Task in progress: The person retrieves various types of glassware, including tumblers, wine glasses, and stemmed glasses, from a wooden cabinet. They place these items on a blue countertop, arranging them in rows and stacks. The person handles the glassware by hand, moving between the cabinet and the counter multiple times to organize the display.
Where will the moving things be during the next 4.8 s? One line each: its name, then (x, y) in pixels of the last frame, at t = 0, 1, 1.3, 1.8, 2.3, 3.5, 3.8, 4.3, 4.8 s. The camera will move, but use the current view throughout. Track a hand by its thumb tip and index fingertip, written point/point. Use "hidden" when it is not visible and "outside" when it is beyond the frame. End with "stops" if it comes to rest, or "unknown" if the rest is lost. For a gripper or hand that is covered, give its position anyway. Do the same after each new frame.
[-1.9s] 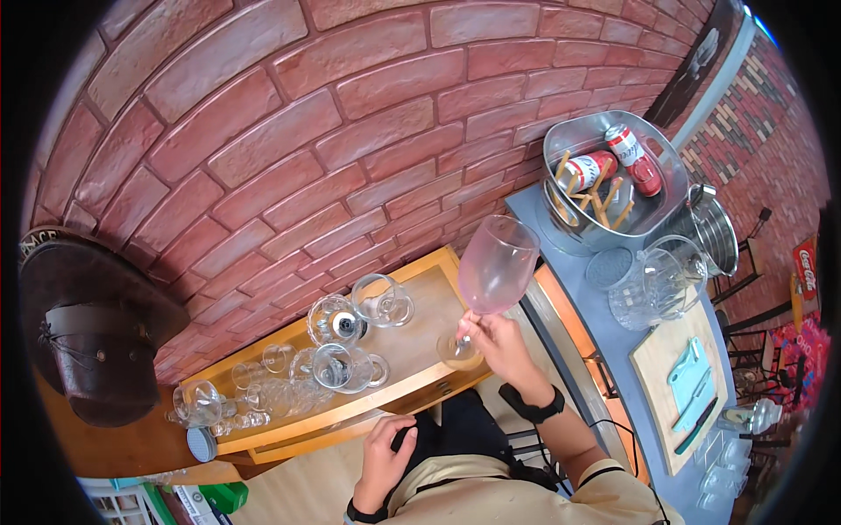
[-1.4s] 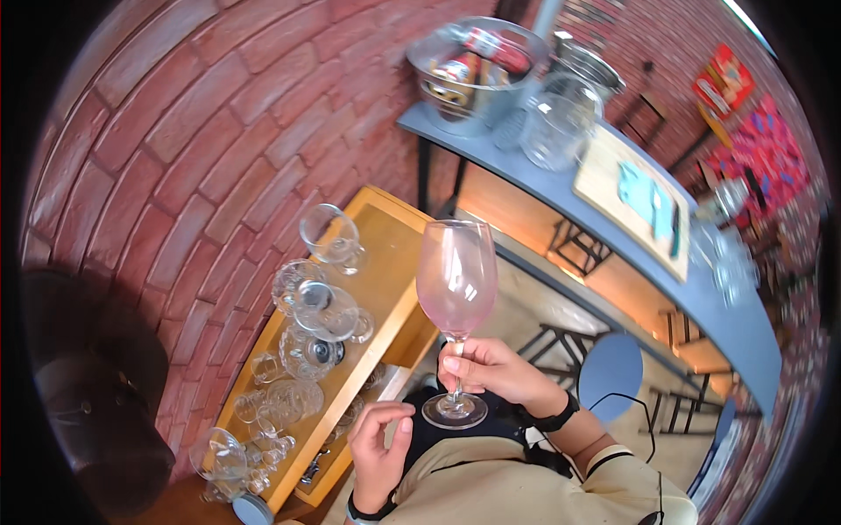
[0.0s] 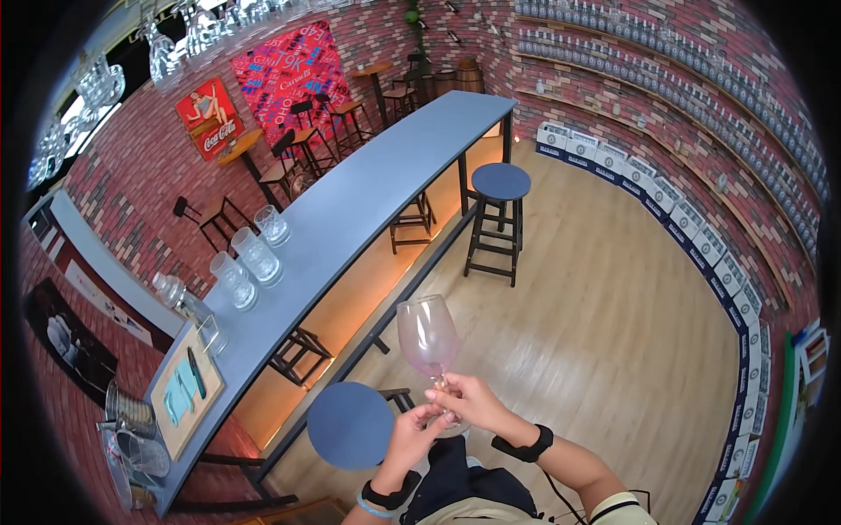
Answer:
pink wine glass: (432, 352) (320, 165) (321, 163) (298, 184) (297, 180) (291, 191) (289, 180) (289, 180) (290, 193)
left hand: (445, 418)/(447, 410) (338, 216)/(322, 207) (354, 201)/(325, 195) (341, 208)/(310, 212) (350, 204)/(325, 211) (345, 216)/(315, 218) (348, 215)/(320, 217) (369, 235)/(335, 240) (397, 335)/(370, 358)
right hand: (427, 395)/(440, 403) (325, 201)/(333, 210) (325, 192)/(326, 195) (305, 210)/(307, 212) (306, 202)/(305, 202) (306, 215)/(303, 213) (323, 197)/(320, 195) (348, 199)/(342, 199) (305, 224)/(301, 218)

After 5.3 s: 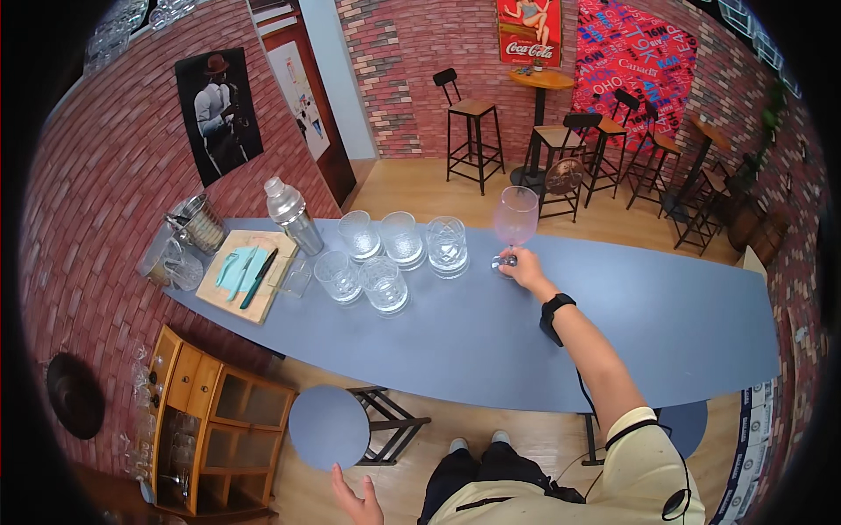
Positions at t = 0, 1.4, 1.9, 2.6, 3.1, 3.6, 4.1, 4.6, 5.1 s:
left hand: (369, 479)/(336, 466) (355, 470)/(340, 457) (344, 480)/(347, 504) outside outside outside (182, 511)/(184, 517) (161, 469)/(160, 472) (146, 430)/(144, 431)
right hand: (501, 268)/(504, 257) (554, 318)/(560, 302) (651, 355)/(646, 351) (382, 499)/(376, 498) (279, 524)/(274, 523) (226, 467)/(223, 464) (198, 449)/(197, 447) (177, 417)/(175, 414) (171, 389)/(172, 388)

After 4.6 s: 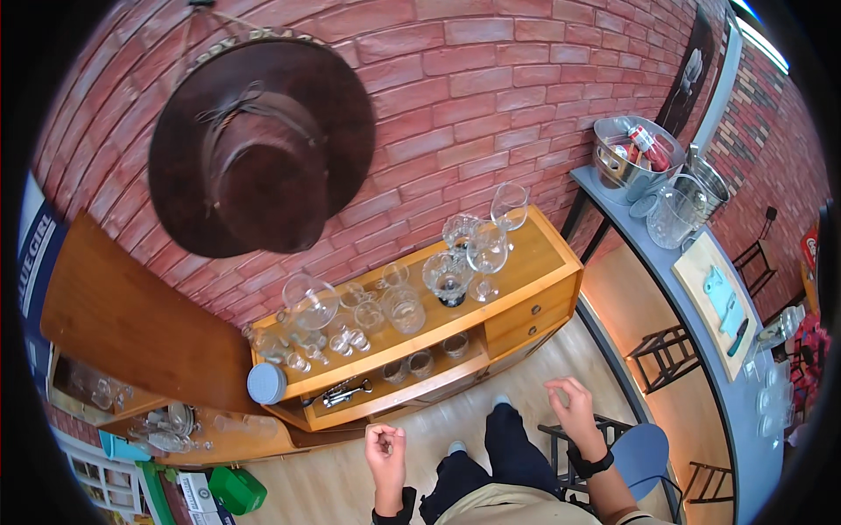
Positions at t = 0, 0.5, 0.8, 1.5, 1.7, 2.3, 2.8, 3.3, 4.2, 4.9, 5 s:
clear wine glass: (486, 256) (486, 256) (486, 256) (491, 260) (509, 250) (512, 245) stops
cut-glass dessert cup with black foot: (448, 277) (448, 277) (448, 277) (445, 290) (445, 292) (442, 292) (449, 296) (449, 295) (451, 290) (475, 303) (476, 302)
left hand: (402, 430)/(394, 433) (435, 357)/(430, 357) (402, 355)/(399, 356) (468, 320)/(462, 312) (468, 318)/(461, 306) (464, 315)/(456, 296) (468, 319)/(459, 302) (464, 333)/(457, 326) (430, 308)/(441, 301) (442, 325)/(447, 309) (443, 325)/(447, 309)
right hand: (551, 391)/(550, 386) (537, 326)/(533, 322) (505, 335)/(501, 331) (489, 296)/(488, 286) (505, 288)/(503, 278) (506, 286)/(509, 273) (513, 291)/(519, 273) (493, 314)/(497, 308) (462, 309)/(456, 289) (481, 321)/(472, 286) (480, 321)/(472, 287)

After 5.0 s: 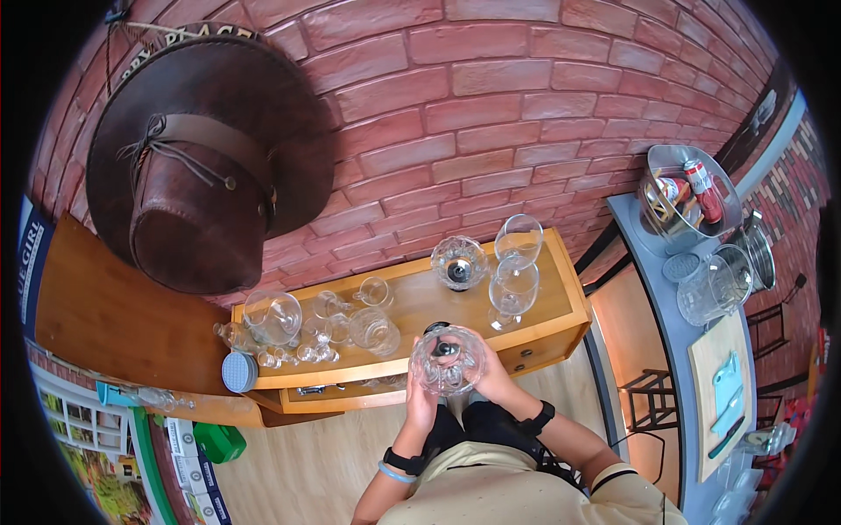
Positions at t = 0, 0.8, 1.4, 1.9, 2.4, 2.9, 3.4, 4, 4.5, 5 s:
clear wine glass: (513, 290) (513, 290) (513, 290) (513, 290) (512, 290) (498, 326) (467, 351) (458, 389) (374, 422) (328, 433)
clear wine glass: (516, 244) (516, 244) (516, 244) (516, 244) (516, 244) (516, 244) (516, 244) (516, 244) (519, 249) (536, 258)
cut-glass dessert cup with black foot: (448, 360) (424, 324) (421, 320) stops
left hand: (413, 364)/(424, 342) (398, 335)/(410, 324) (406, 336)/(413, 321) (406, 350)/(409, 339) (488, 366)/(483, 348) (489, 348)/(473, 319) (474, 367)/(473, 352) (458, 394)/(463, 381) (415, 425)/(419, 419) (386, 430)/(392, 422)
right hand: (452, 373)/(455, 328) (428, 329)/(425, 310) (435, 332)/(431, 312) (467, 346)/(463, 335) (494, 319)/(498, 307) (482, 341)/(479, 324) (469, 375)/(468, 359) (459, 398)/(456, 382) (505, 283)/(520, 274) (517, 262)/(517, 260)

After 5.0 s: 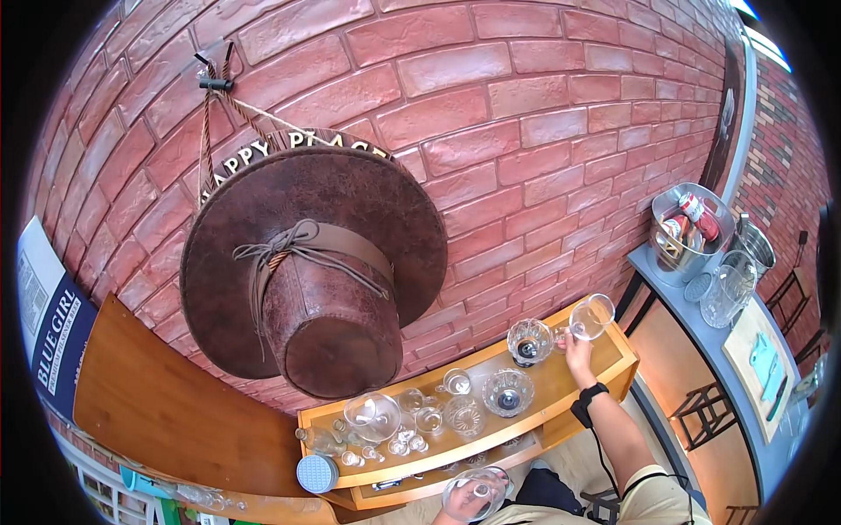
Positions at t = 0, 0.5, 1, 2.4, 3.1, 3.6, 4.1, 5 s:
clear wine glass: (478, 493) (528, 503) outside hidden hidden hidden hidden hidden
clear wine glass: (586, 320) (665, 447) hidden hidden hidden hidden hidden hidden
left hand: (497, 492)/(502, 484) (533, 510)/(542, 502) outside unknown
right hand: (567, 329)/(566, 327) (630, 433)/(624, 431) outside unknown

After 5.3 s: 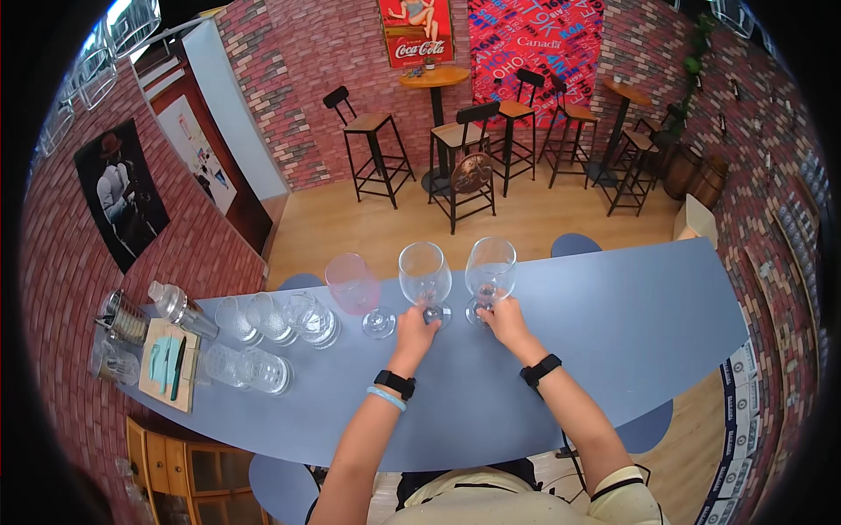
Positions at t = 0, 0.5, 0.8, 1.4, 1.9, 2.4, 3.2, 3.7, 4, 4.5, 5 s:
left hand: (437, 323)/(431, 301) (437, 323)/(428, 307) (438, 323)/(429, 307) (441, 323)/(430, 303) (411, 399)/(391, 375) outside unknown
right hand: (479, 310)/(483, 291) (477, 309)/(480, 288) (477, 310)/(480, 288) (476, 314)/(477, 292) (557, 405)/(553, 388) (534, 434)/(544, 428) outside outside outside unknown

